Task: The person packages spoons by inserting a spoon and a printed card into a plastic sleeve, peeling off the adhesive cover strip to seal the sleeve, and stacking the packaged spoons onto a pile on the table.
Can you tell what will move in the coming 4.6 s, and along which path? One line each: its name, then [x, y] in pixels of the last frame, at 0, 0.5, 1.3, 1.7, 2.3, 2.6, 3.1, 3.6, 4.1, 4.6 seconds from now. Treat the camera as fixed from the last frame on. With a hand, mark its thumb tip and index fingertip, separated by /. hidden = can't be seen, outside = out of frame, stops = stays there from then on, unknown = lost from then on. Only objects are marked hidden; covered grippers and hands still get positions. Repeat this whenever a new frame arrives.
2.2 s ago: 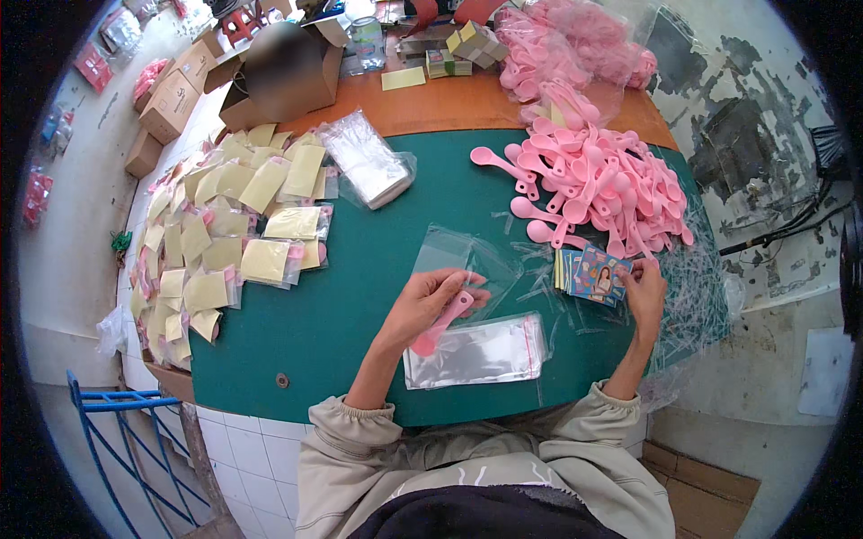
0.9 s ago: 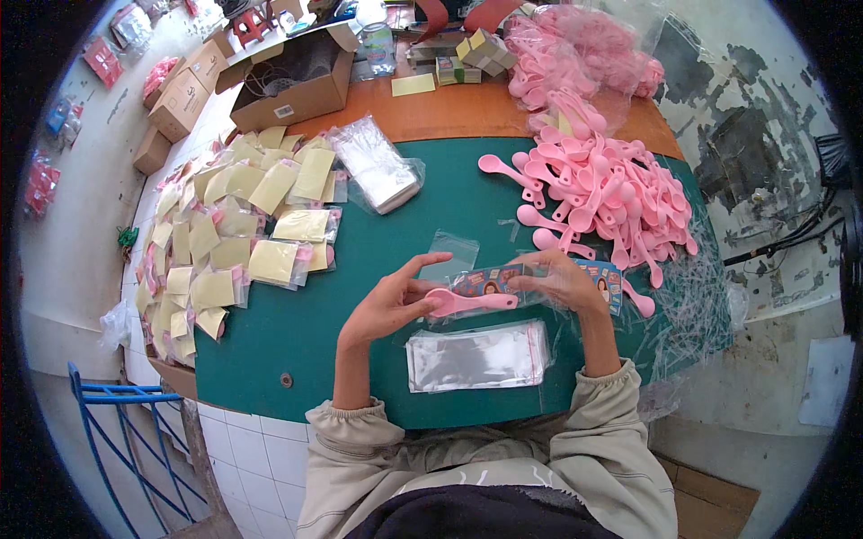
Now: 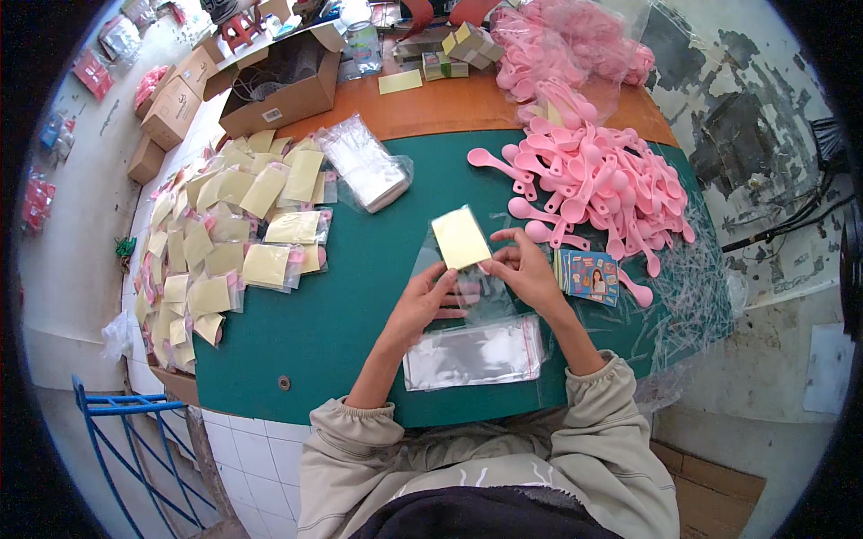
pink plastic spoon: [483, 268] [477, 266] [468, 262] [473, 260] [486, 277] [484, 279] [465, 259] hidden hidden hidden
printed card with yellow back: [460, 237] [468, 236] [463, 226] [460, 228] [468, 244] [468, 245] [443, 231] hidden hidden hidden
clear plastic sleeve: [468, 256] [471, 251] [461, 247] [462, 249] [471, 252] [469, 251] [447, 237] hidden hidden hidden
pink plastic spoon: [552, 236] [552, 236] [552, 236] [552, 236] [552, 236] [552, 236] [552, 236] [534, 224] [505, 235] [479, 264]
clear plastic sleeve: [429, 256] [429, 256] [429, 256] [429, 256] [429, 256] [429, 256] [429, 256] [445, 269] [448, 276] [460, 292]
left hand: [454, 273]/[460, 263] [457, 297]/[449, 265] [447, 277]/[455, 266] [440, 275]/[449, 269] [456, 290]/[446, 289] [453, 280]/[444, 276] [428, 266]/[421, 241] [437, 269]/[427, 238] [446, 271]/[450, 265] [454, 286]/[457, 281]
right hand: [483, 264]/[492, 240] [476, 321]/[475, 302] [557, 235]/[564, 227] [484, 280]/[484, 266] [489, 270]/[495, 273] [490, 267]/[496, 266] [513, 251]/[516, 239] [552, 238]/[552, 225] [512, 249]/[517, 231] [502, 270]/[497, 259]

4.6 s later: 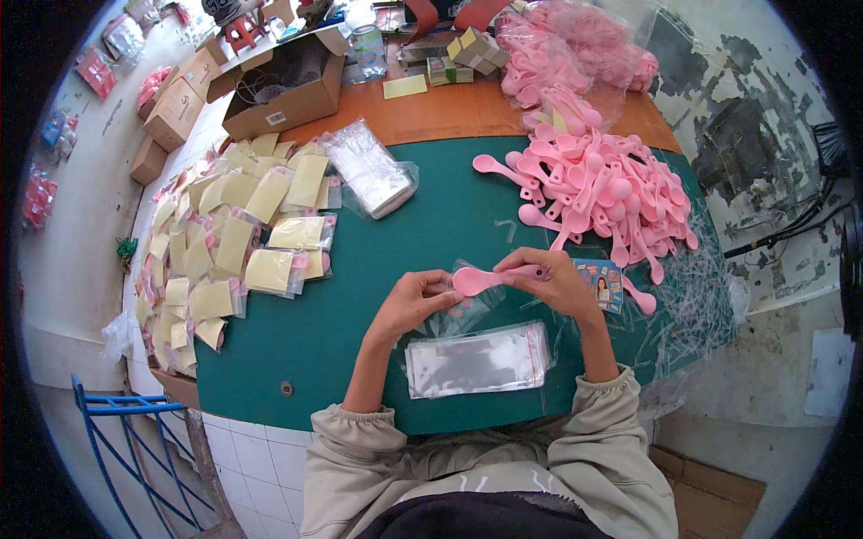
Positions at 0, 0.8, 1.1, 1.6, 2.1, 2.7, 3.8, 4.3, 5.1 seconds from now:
pink plastic spoon: [494, 278] [467, 304] [445, 326] [441, 323] [445, 333] [455, 343] [487, 284] [481, 290] [473, 299]
printed card with yellow back: [604, 286] [604, 286] [604, 286] [600, 285] [522, 269] [491, 319] [459, 254] stops
clear plastic sleeve: [465, 299] [471, 293] [463, 296] [470, 287] [473, 295] [476, 328] [467, 275] [462, 270] [459, 274]
left hand: [459, 294]/[462, 288] [466, 291]/[475, 289] [463, 282]/[474, 291] [458, 280]/[473, 285] [467, 288]/[477, 294] [483, 308]/[478, 291] [461, 278]/[470, 271] [444, 316]/[431, 281] [443, 310]/[438, 283]
right hand: [508, 278]/[503, 267] [495, 274]/[500, 264] [502, 277]/[484, 268] [617, 275]/[629, 273] [557, 252]/[560, 244] [495, 307]/[499, 289] [493, 296]/[490, 264] [469, 337]/[467, 317] [513, 309]/[519, 302]

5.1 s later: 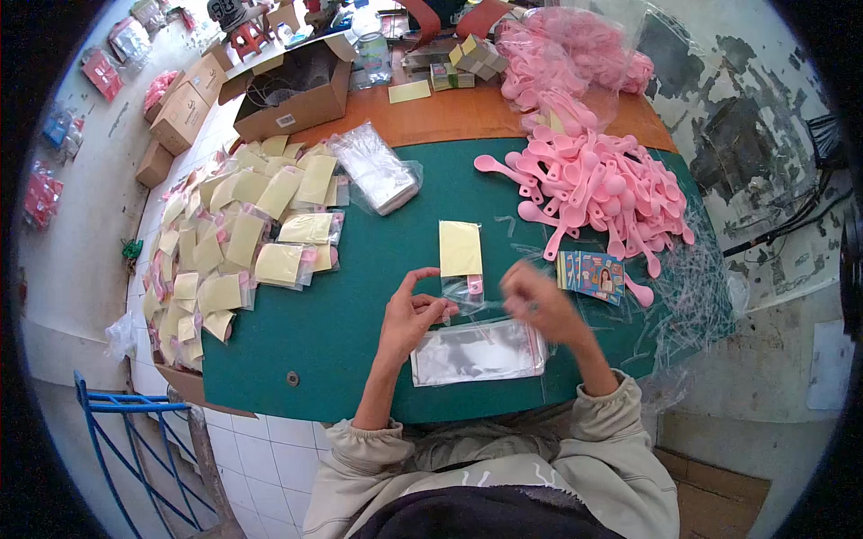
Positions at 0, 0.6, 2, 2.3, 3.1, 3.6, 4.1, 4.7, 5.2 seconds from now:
printed card with yellow back: [460, 248] [463, 241] [453, 247] [454, 247] [293, 232] stops
clear plastic sleeve: [462, 267] [469, 263] [456, 256] [456, 255] [301, 233] stops
pink plastic spoon: [558, 234] [558, 234] [558, 234] [558, 234] [524, 224] [523, 241] [520, 241] [509, 258] [507, 257]
clear plastic sleeve: hidden hidden hidden hidden [496, 344] [480, 304] [476, 294] stops
left hand: [447, 302]/[442, 277] [440, 293]/[446, 278] [453, 291]/[438, 290] [454, 291]/[447, 273] [508, 328]/[504, 313] [490, 294]/[485, 288] [472, 270]/[474, 257] [473, 278]/[478, 264] [472, 280]/[473, 265]
right hand: [514, 300]/[519, 293] [488, 287]/[489, 273] [486, 274]/[490, 265] [485, 277]/[484, 254] [529, 217]/[527, 203] [555, 220]/[551, 217] [555, 217]/[548, 216] [540, 230]/[536, 229] [540, 234]/[534, 232]

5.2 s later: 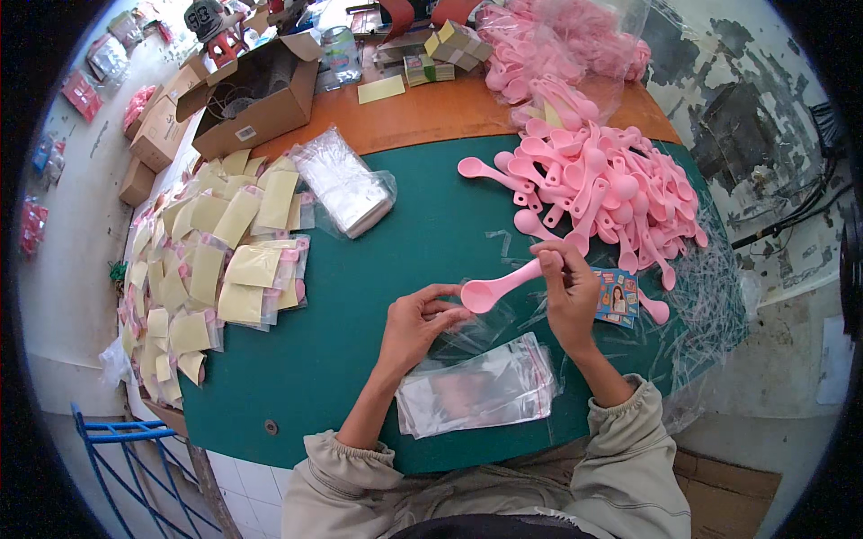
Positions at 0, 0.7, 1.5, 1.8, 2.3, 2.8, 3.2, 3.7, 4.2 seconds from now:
pink plastic spoon: [502, 284] [476, 329] [451, 340] [446, 340] [448, 352] [458, 335] [468, 322] [483, 307] [481, 320]
printed card with yellow back: [616, 296] [616, 296] [615, 297] [611, 270] [507, 310] [475, 311] [471, 302] [443, 271] [463, 269]
clear plastic sleeve: [468, 327] [480, 322] [476, 293] [478, 290] [485, 324] [478, 320] [482, 311] [456, 292] [463, 292]
left hand: [462, 309]/[462, 290] [468, 298]/[479, 290] [453, 290]/[473, 294] [454, 296]/[471, 302] [464, 315]/[471, 314] [433, 340]/[438, 297] [433, 324]/[436, 286] [445, 297]/[460, 294] [450, 337]/[434, 293]
right hand: [541, 254]/[534, 251] [498, 285]/[495, 279] [629, 289]/[645, 280] [626, 272]/[634, 267] [523, 305]/[532, 293] [501, 317]/[516, 307] [496, 311]/[505, 302] [491, 310]/[487, 271] [483, 324]/[486, 300]

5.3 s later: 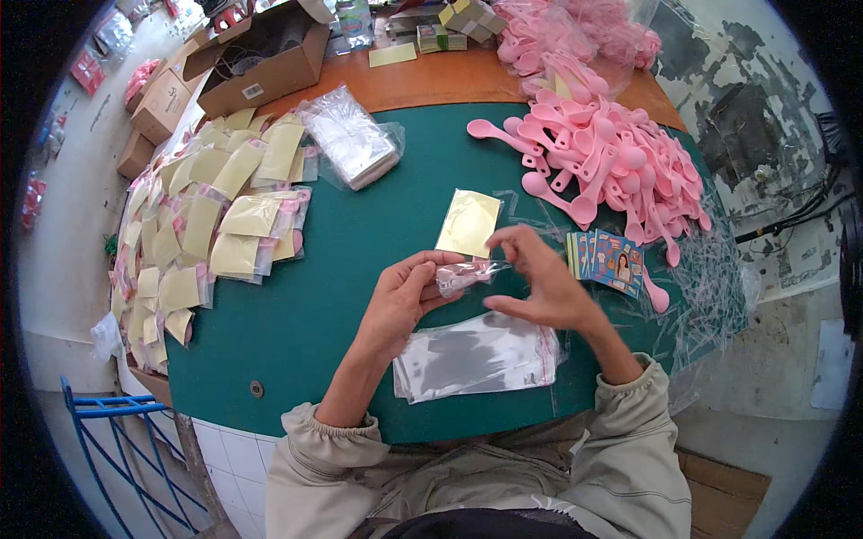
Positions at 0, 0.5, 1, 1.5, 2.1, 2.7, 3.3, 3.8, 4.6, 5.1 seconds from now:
printed card with yellow back: [468, 222] [467, 223] [468, 223] [226, 170] hidden hidden hidden hidden hidden hidden
clear plastic sleeve: [467, 244] [468, 233] [469, 234] [237, 171] hidden hidden hidden hidden hidden hidden
pink plastic spoon: [546, 191] [546, 191] [546, 191] [543, 188] [521, 211] [526, 257] [524, 229] [493, 271] [442, 323] [448, 317]
clear plastic sleeve: hidden hidden hidden hidden [484, 325] [479, 324] [465, 288] [466, 293] [462, 281] [468, 277]
left hand: [430, 261]/[457, 260] [454, 277]/[447, 268] [455, 272]/[444, 263] [334, 220]/[305, 196] [485, 312]/[482, 288] [478, 299]/[476, 288] [456, 274]/[459, 261] [469, 285]/[476, 268] [452, 264]/[473, 276] [452, 258]/[474, 267]
right hand: [496, 276]/[499, 250] [494, 267]/[498, 265] [492, 260]/[506, 246] [562, 215]/[563, 201] [543, 222]/[540, 202] [564, 213]/[557, 219] [559, 208]/[569, 201] [520, 245]/[511, 223] [538, 274]/[526, 250] [652, 253]/[659, 247]

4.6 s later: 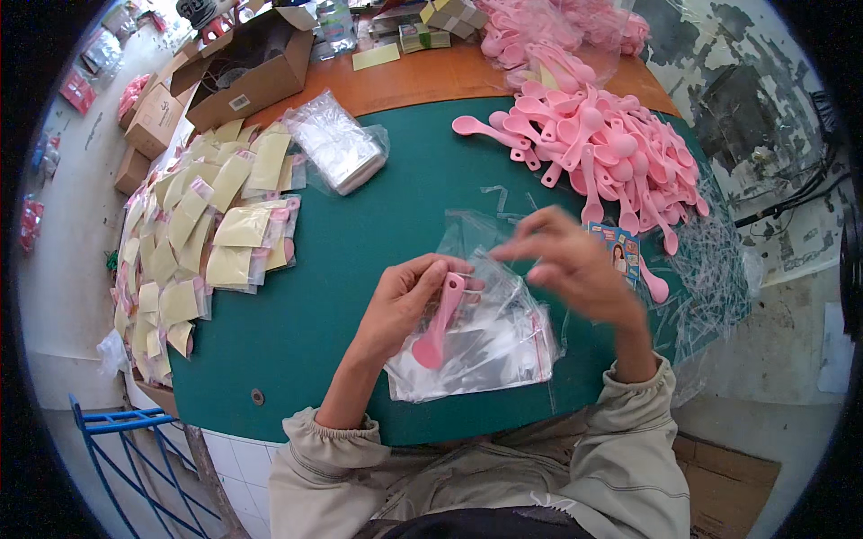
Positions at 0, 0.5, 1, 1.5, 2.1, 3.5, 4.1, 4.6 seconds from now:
pink plastic spoon: [440, 323] [445, 317] [437, 317] [443, 343] [479, 286] [493, 268] stops
printed card with yellow back: [618, 252] [632, 250] [516, 242] [482, 322] [471, 261] [473, 228] [464, 214] [461, 231]
clear plastic sleeve: [458, 280] [465, 275] [460, 281] [466, 318] [491, 272] [476, 244] [468, 238] [466, 239]
left hand: [448, 264]/[470, 274] [448, 257]/[471, 266] [446, 259]/[464, 264] [474, 295]/[471, 265] [442, 287]/[437, 251] [458, 286]/[455, 248] [441, 269]/[463, 267] [460, 285]/[454, 275]
right hand: [535, 271]/[523, 246] [654, 245]/[661, 238] [557, 211]/[554, 201] [488, 301]/[490, 282] [506, 269]/[517, 268] [471, 324]/[471, 306] [503, 276]/[497, 257] [499, 270]/[502, 270]

